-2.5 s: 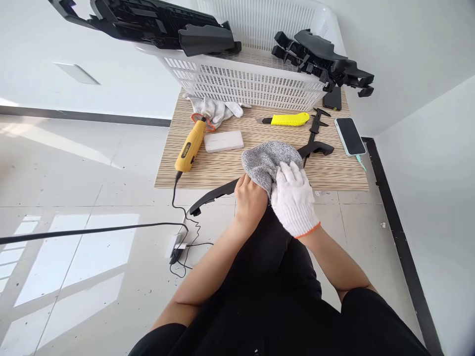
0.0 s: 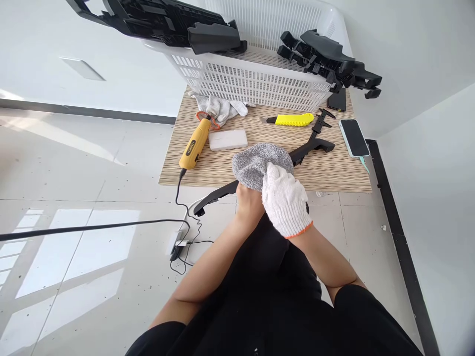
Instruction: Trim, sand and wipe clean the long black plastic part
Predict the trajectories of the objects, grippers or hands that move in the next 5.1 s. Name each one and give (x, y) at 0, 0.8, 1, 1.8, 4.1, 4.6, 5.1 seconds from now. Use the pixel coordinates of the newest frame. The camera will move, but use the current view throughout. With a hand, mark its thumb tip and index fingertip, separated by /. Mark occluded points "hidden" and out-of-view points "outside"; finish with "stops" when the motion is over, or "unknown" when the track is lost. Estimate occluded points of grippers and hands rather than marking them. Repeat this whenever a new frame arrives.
grey cloth: (261, 162) (277, 156) (270, 159) (262, 164) (266, 154) stops
left hand: (262, 178)/(266, 183) (260, 181)/(267, 186) (260, 182)/(266, 190) (260, 183)/(262, 191) (260, 183)/(263, 192) (261, 181)/(265, 190) (261, 180)/(267, 185)
right hand: (270, 179)/(269, 165) (280, 176)/(284, 156) (277, 178)/(276, 162) (267, 179)/(269, 169) (250, 172)/(254, 170) (250, 168)/(275, 156) (259, 162)/(269, 170)

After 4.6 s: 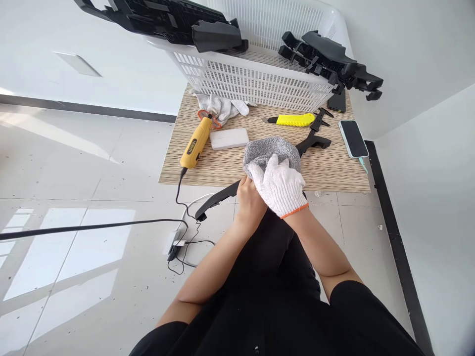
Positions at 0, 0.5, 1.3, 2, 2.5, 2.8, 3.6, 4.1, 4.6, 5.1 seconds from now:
grey cloth: (271, 153) (270, 153) (267, 155) (269, 155) (261, 160) (273, 148) (325, 138) (331, 136) (330, 146) (331, 149)
left hand: (262, 181)/(266, 190) (262, 180)/(268, 184) (259, 184)/(264, 196) (262, 181)/(268, 188) (262, 181)/(266, 187) (266, 178)/(269, 182) (277, 178)/(277, 168) (276, 179)/(276, 168) stops
right hand: (252, 167)/(276, 156) (261, 162)/(270, 170) (252, 168)/(271, 160) (263, 170)/(276, 159) (257, 176)/(269, 159) (274, 168)/(275, 154) (325, 146)/(328, 144) (336, 145)/(336, 149) (328, 162)/(334, 147) (330, 164)/(342, 151)

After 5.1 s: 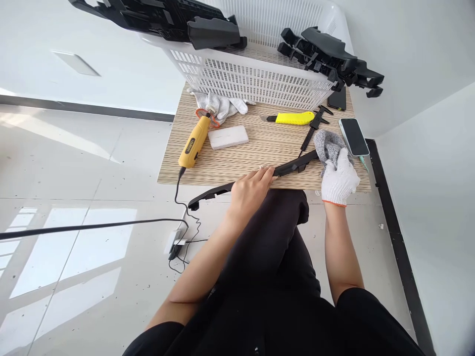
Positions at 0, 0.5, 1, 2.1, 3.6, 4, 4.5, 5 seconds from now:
grey cloth: (331, 147) (332, 146) (324, 149) (310, 153) (315, 146) (340, 151) (272, 163) (277, 162)
left hand: (273, 177)/(273, 170) (273, 177)/(273, 169) (273, 176)/(272, 169) (274, 176)/(272, 169) (274, 176)/(272, 169) (276, 176)/(273, 168) (260, 189)/(266, 195) (263, 184)/(269, 187)
right hand: (330, 163)/(343, 150) (326, 159)/(345, 145) (310, 165)/(318, 148) (304, 168)/(308, 155) (309, 158)/(314, 153) (345, 164)/(333, 150) (276, 183)/(276, 164) (278, 177)/(283, 167)

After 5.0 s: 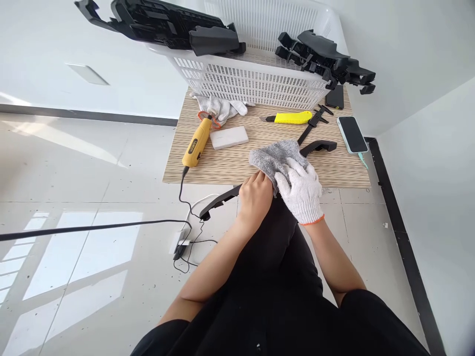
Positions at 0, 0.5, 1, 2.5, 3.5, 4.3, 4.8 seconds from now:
grey cloth: (276, 159) (270, 160) (266, 162) (272, 160) (272, 161) (266, 167) (258, 170)
left hand: (262, 181)/(269, 185) (259, 186)/(266, 193) stops
right hand: (277, 174)/(281, 165) (271, 171)/(276, 168) (270, 174)/(272, 168) (272, 174)/(281, 167) (257, 179)/(278, 161) (259, 174)/(272, 172) (252, 183)/(268, 167)

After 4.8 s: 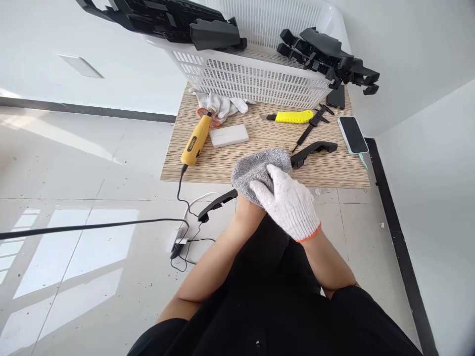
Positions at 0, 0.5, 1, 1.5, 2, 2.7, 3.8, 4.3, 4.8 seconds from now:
grey cloth: (259, 170) (264, 166) (285, 151) (282, 150) (321, 137) (294, 149) (277, 152) stops
right hand: (253, 182)/(268, 167) (262, 177)/(276, 160) (280, 168)/(286, 156) (286, 163)/(286, 160) (322, 147)/(326, 145) (294, 160)/(296, 163) (275, 168)/(278, 162) stops

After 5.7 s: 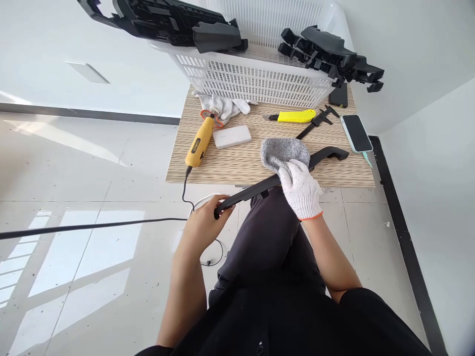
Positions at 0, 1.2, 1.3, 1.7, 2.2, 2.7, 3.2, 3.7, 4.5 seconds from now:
long black plastic part: (275, 180) (283, 174) (283, 174) (286, 173) (286, 173) (286, 169) (289, 172) stops
grey cloth: (284, 153) (280, 159) (277, 158) (265, 158) (245, 161) (239, 158) (241, 159) (235, 160) (235, 165)
left hand: (231, 207)/(230, 202) (229, 183)/(222, 155) (233, 181)/(222, 154) (238, 174)/(227, 157) (231, 179)/(226, 156) (229, 171)/(231, 160) (228, 170)/(227, 175) (219, 177)/(208, 167) (212, 184)/(218, 168)
right hand: (282, 169)/(284, 164) (278, 180)/(280, 165) (275, 180)/(276, 164) (268, 179)/(261, 164) (248, 184)/(242, 165) (235, 182)/(229, 165) (233, 184)/(231, 170) (236, 183)/(228, 169) (233, 183)/(228, 174)

